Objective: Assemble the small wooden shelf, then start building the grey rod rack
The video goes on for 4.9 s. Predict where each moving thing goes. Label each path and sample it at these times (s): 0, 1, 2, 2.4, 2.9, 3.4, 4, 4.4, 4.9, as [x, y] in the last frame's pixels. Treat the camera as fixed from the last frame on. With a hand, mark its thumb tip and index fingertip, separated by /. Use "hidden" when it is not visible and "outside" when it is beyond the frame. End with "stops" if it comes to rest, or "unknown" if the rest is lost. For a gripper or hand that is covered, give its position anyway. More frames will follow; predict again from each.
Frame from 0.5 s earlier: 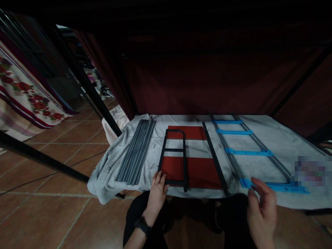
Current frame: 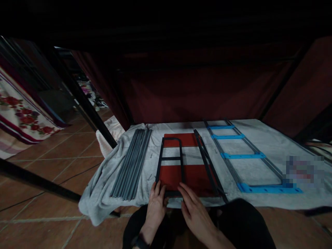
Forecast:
black metal side frame: [171, 165] [162, 161] [152, 159] stops
left hand: [163, 198]/[166, 186] [159, 192]/[158, 182] [153, 191]/[154, 186] [153, 190]/[153, 185] [155, 189]/[155, 185] [156, 191]/[157, 183] stops
right hand: [187, 200]/[180, 184] [165, 158]/[166, 155] [146, 161]/[150, 152] [146, 160]/[150, 152] [147, 160]/[152, 152] [177, 169]/[173, 166] [181, 167]/[182, 168] [179, 162]/[182, 164] [179, 164]/[182, 166]

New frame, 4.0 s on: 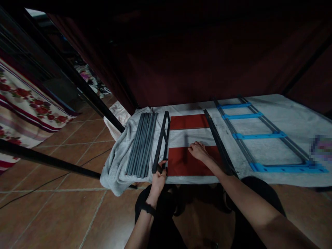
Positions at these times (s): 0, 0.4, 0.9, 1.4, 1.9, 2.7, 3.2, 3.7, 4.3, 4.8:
large red-brown wooden shelf board: [195, 162] [197, 161] [199, 160] [195, 160] [194, 161] [195, 161] [194, 161] [193, 160] [190, 163] [184, 164]
right hand: [190, 148]/[191, 149] [188, 143]/[191, 145] [188, 145]/[190, 147] [190, 144]/[192, 146] [189, 145]/[193, 147] [189, 145]/[193, 146] [189, 145]/[192, 147] [189, 145]/[193, 146] [188, 152]/[188, 148] [180, 158]/[182, 156]

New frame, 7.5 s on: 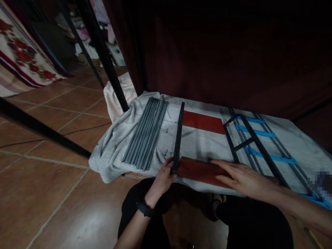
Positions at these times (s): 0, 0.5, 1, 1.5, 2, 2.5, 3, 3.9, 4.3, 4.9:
large red-brown wooden shelf board: [213, 174] [206, 178] [202, 178] stops
left hand: [174, 176]/[180, 164] [173, 178]/[180, 164] [173, 176]/[179, 172] [169, 172]/[175, 172] [169, 172]/[174, 170] [169, 173]/[173, 168] [168, 173]/[174, 169] [168, 172]/[174, 170] [169, 172]/[175, 171] [171, 173]/[176, 168]
right hand: [219, 177]/[211, 165] [196, 174]/[189, 171] [189, 171]/[177, 156] [188, 166]/[176, 155] [189, 163]/[184, 158] [189, 165]/[186, 159] [189, 165]/[186, 160] [190, 166]/[187, 160] [190, 166]/[186, 157] [189, 164]/[182, 155]

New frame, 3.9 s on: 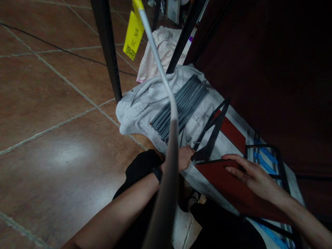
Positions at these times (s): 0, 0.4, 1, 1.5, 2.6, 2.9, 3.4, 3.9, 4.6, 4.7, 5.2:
black metal side frame: [212, 131] [213, 132] [214, 131] [214, 129] [220, 134] [219, 135] [220, 135] [224, 134] [224, 132] [225, 132] [230, 134]
large red-brown wooden shelf board: [239, 190] [238, 189] [239, 188] [238, 186] [246, 200] [247, 200] [252, 200] [250, 195] [249, 194] [251, 196] [261, 206]
left hand: [190, 158]/[195, 160] [190, 159]/[195, 161] [190, 160]/[196, 158] [191, 159]/[196, 157] [190, 159]/[198, 154] [189, 162]/[201, 156] [193, 148]/[197, 148] [197, 139]/[199, 142] [212, 153]/[216, 156] stops
right hand: [229, 169]/[222, 160] [228, 168]/[221, 156] [227, 167]/[220, 153] [228, 166]/[224, 148] [227, 170]/[217, 148] [226, 169]/[217, 148] [227, 169]/[217, 154] [226, 168]/[217, 148] [224, 167]/[223, 143] [224, 167]/[224, 143] [228, 170]/[220, 160]

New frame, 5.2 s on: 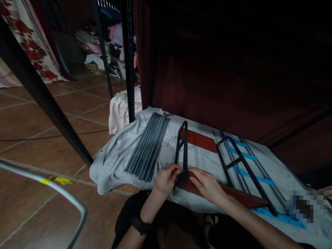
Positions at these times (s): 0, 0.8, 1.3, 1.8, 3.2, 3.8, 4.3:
black metal side frame: [182, 151] [181, 151] [182, 152] [183, 153] [186, 155] stops
large red-brown wooden shelf board: [220, 194] [221, 196] [222, 197] [223, 197] [228, 199] stops
left hand: [176, 171]/[181, 172] [178, 171]/[184, 173] [180, 172]/[185, 172] [183, 171]/[182, 171] [181, 173]/[184, 172] [182, 173]/[187, 169] [185, 172]/[183, 172]
right hand: [192, 178]/[185, 174] [191, 180]/[185, 176] [191, 179]/[188, 174] [192, 179]/[188, 166] [192, 179]/[186, 174] [193, 179]/[188, 170] [193, 179]/[190, 177]

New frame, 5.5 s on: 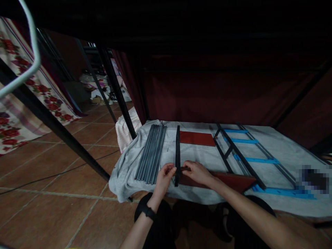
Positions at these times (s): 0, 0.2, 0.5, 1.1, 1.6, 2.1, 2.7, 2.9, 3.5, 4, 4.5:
left hand: [176, 169]/[176, 169] [176, 170]/[177, 171] [177, 167]/[176, 171] [177, 168]/[177, 172] [172, 170]/[173, 169] [175, 184]/[177, 182] [174, 181]/[175, 181] [174, 180]/[175, 182] [173, 182]/[176, 182] [175, 183]/[177, 180] [175, 180]/[176, 179]
right hand: [184, 172]/[183, 171] [184, 172]/[183, 171] [184, 172]/[183, 171] [184, 173]/[183, 173] [184, 173]/[178, 164] [184, 174]/[175, 169] stops

